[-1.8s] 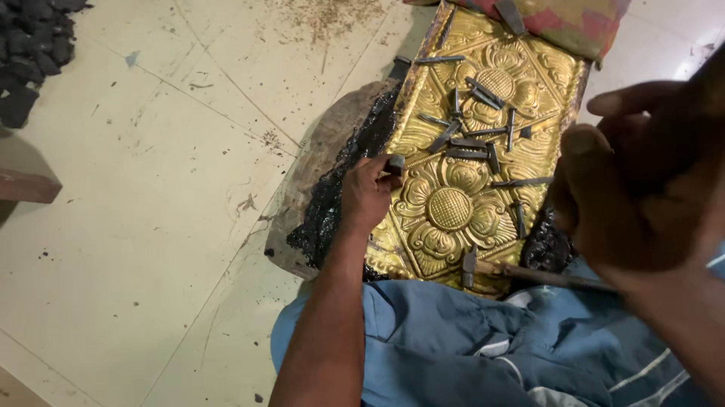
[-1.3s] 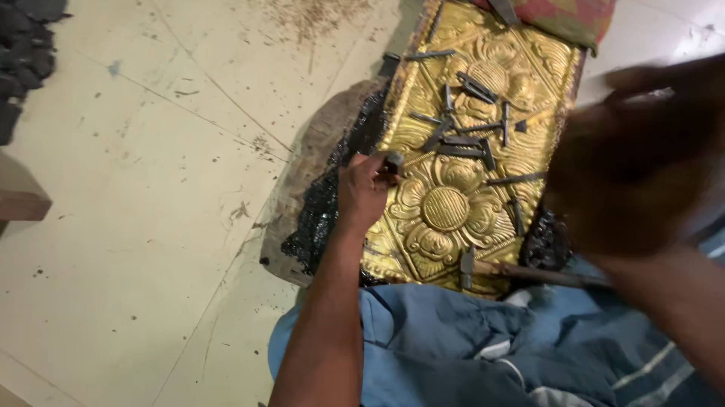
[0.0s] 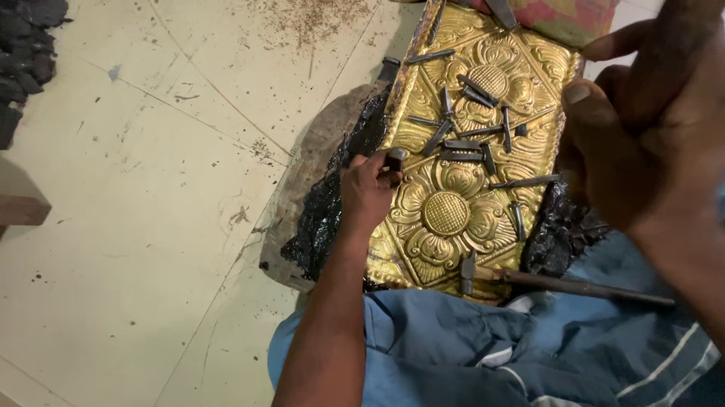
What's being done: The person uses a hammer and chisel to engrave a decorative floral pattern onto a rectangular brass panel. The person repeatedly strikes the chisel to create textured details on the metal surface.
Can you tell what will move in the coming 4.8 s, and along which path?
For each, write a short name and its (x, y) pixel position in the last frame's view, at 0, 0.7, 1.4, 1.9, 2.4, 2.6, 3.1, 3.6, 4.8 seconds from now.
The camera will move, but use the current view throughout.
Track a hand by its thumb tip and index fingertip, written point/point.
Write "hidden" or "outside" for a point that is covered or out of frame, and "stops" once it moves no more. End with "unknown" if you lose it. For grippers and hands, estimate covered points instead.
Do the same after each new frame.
ball-peen hammer with light wooden handle: (671, 51) (482, 159) (470, 167) (438, 182) (455, 147) (609, 27) (509, 125) (457, 160) (439, 210)
wide flat steel chisel: (395, 159) (387, 177) (386, 173) (375, 171) (382, 165) (381, 161) (355, 167) (359, 187) (366, 187)
left hand: (394, 166)/(393, 153) (384, 176)/(391, 157) (384, 181)/(390, 172) (378, 175)/(380, 170) (371, 178)/(377, 154) (382, 170)/(376, 157) (374, 172)/(371, 160) (379, 186)/(371, 176) (385, 195)/(371, 187)
right hand: (557, 130)/(566, 126) (517, 190)/(518, 177) (479, 198)/(464, 171) (474, 194)/(463, 162) (480, 192)/(484, 164) (529, 121)/(547, 89) (523, 199)/(542, 192) (483, 192)/(487, 188) (463, 217)/(467, 207)

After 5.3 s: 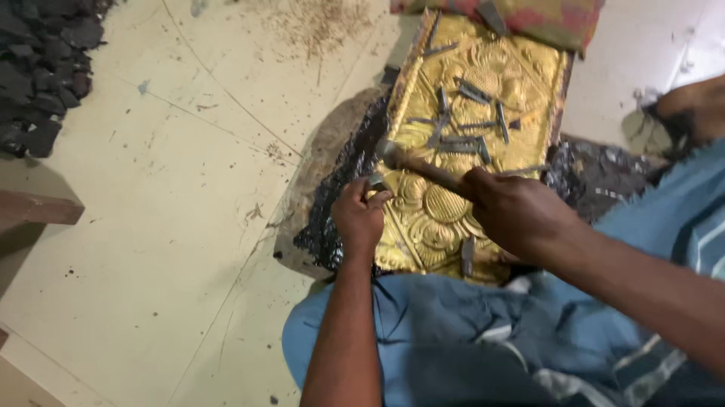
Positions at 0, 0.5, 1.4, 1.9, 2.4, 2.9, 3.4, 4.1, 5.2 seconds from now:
ball-peen hammer with light wooden handle: (444, 179) (442, 146) (464, 146) (471, 155) (477, 151) (504, 118) (485, 137) (451, 205) (473, 145)
wide flat steel chisel: (376, 184) (382, 169) (396, 162) (391, 165) (390, 176) (391, 172) (391, 177) (384, 192) (397, 155)
left hand: (383, 184)/(367, 174) (389, 175)/(381, 171) (386, 173)/(394, 158) (388, 168)/(394, 154) (388, 167)/(393, 164) (392, 180)/(394, 169) (387, 182)/(393, 172) (388, 183)/(399, 173) (401, 159)/(403, 152)
right hand: (483, 200)/(478, 174) (466, 197)/(465, 173) (508, 138)/(512, 108) (481, 181)/(484, 159) (499, 179)/(507, 171) (513, 169)/(516, 166) (504, 192)/(508, 173) (475, 217)/(460, 204) (495, 182)/(496, 145)

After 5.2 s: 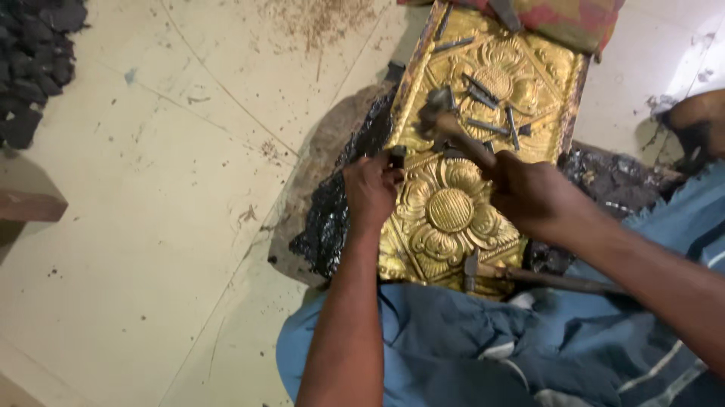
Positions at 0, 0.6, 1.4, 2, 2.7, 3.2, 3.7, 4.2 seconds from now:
ball-peen hammer with light wooden handle: (476, 150) (571, 55) (510, 87) (530, 69) (477, 143) (475, 169) (430, 148) (443, 134)
wide flat steel chisel: (395, 157) (395, 154) (388, 161) (384, 168) (378, 173) (338, 176) (362, 183) (369, 176)
left hand: (400, 162)/(401, 154) (398, 162)/(396, 150) (388, 173)/(392, 168) (379, 180)/(385, 157) (376, 184)/(372, 164) (354, 182)/(351, 169) (377, 177)/(369, 175) (384, 188)/(373, 182)
right hand: (498, 191)/(500, 150) (529, 154)/(539, 130) (510, 180)/(519, 152) (508, 154)/(521, 168) (484, 204)/(489, 185) (483, 216)/(500, 201) (469, 175)/(486, 167) (463, 188)/(469, 159)

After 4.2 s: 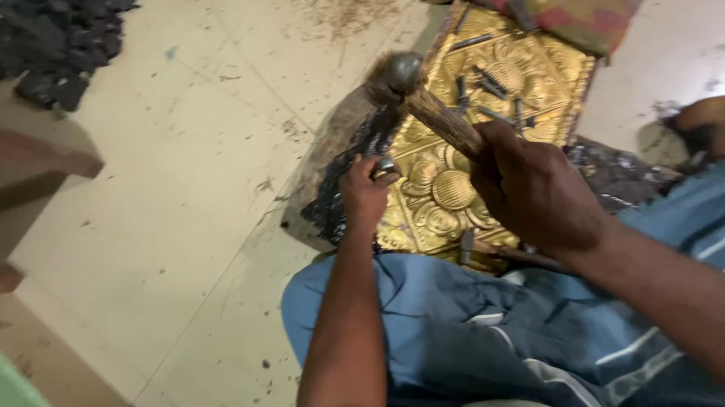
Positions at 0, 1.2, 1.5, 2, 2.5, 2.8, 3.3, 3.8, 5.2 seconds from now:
ball-peen hammer with light wooden handle: (455, 130) (571, 255) (573, 257) (578, 244) (678, 250) (694, 261) stops
wide flat steel chisel: (384, 168) (362, 162) (364, 165) (373, 206) (368, 205) (370, 202) hidden hidden (539, 192)
left hand: (397, 180)/(387, 174) (368, 162)/(362, 162) (371, 171)/(366, 179) (379, 214)/(365, 210) (390, 206)/(358, 191) (378, 207)/(367, 186) (548, 188)/(541, 183) (554, 192)/(556, 173) (470, 111)/(471, 103)
right hand: (469, 176)/(476, 150) (593, 291)/(593, 257) (593, 286)/(596, 256) (584, 264)/(590, 227) (653, 246)/(665, 215) (537, 287)/(531, 252) (543, 285)/(535, 252) (541, 282)/(533, 252) (542, 279)/(532, 247)

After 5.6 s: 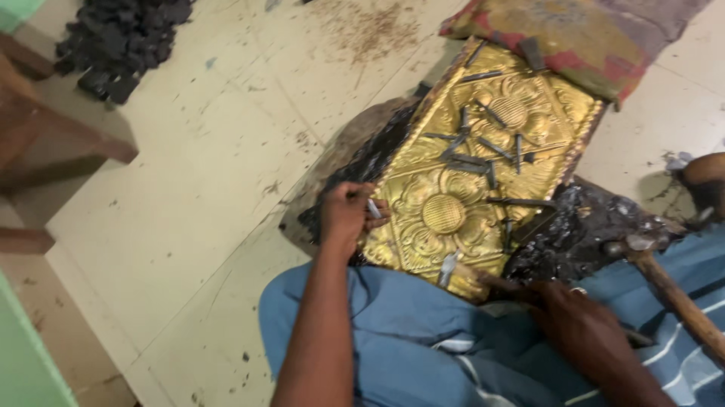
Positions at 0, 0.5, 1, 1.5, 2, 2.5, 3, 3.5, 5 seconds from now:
cross-peen hammer with dark handle: (521, 293) (515, 284) (493, 219) (455, 205) (456, 182) (483, 189) (437, 220) (462, 203) (488, 202)
slim steel punch: (373, 208) (350, 192) (373, 185) (373, 184) (378, 184) (379, 191) (381, 193) (386, 191) (372, 187)
left hand: (371, 184)/(371, 188) (362, 191)/(357, 184) (378, 190)/(375, 184) (377, 189)/(374, 187) (379, 189)/(380, 187) (380, 194)/(379, 188) (377, 188)/(382, 193) (383, 197)/(386, 193) (378, 191)/(378, 184)
right hand: (529, 312)/(529, 288) (513, 312)/(516, 281) (491, 267)/(506, 230) (485, 258)/(479, 208) (465, 233)/(456, 203) (488, 243)/(488, 210) (480, 259)/(471, 222) (482, 259)/(478, 229) (491, 257)/(502, 212)

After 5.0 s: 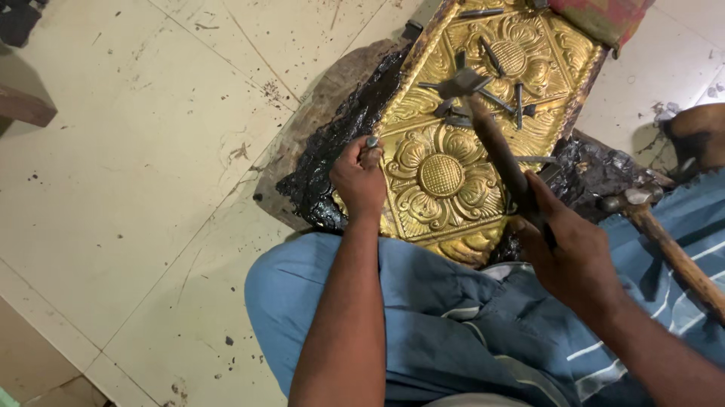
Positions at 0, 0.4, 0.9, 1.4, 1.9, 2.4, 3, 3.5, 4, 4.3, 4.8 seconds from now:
cross-peen hammer with dark handle: (504, 161) (519, 114) (526, 122) (511, 115) (501, 130) (496, 171) (502, 170) (466, 191) (530, 199) (538, 188) (502, 172)
slim steel punch: (370, 145) (376, 146) (382, 150) (381, 145) (382, 144) (389, 146) (391, 151) (392, 150) (345, 129) (370, 132) (396, 119)
left hand: (376, 149)/(377, 141) (381, 150)/(380, 142) (381, 153)/(382, 143) (383, 151)/(384, 142) (382, 153)/(386, 146) (387, 150)/(387, 138) (388, 155)/(391, 143) (392, 152)/(395, 142) (357, 135)/(355, 125) (388, 136)/(375, 111) (396, 123)/(402, 108)
right hand: (515, 221)/(528, 172) (531, 194)/(551, 139) (518, 201)/(528, 150) (549, 198)/(559, 145) (522, 206)/(531, 163) (517, 207)/(508, 176) (516, 222)/(526, 186) (493, 238)/(489, 201) (529, 250)/(558, 204) (549, 255)/(566, 211) (519, 226)/(530, 185)

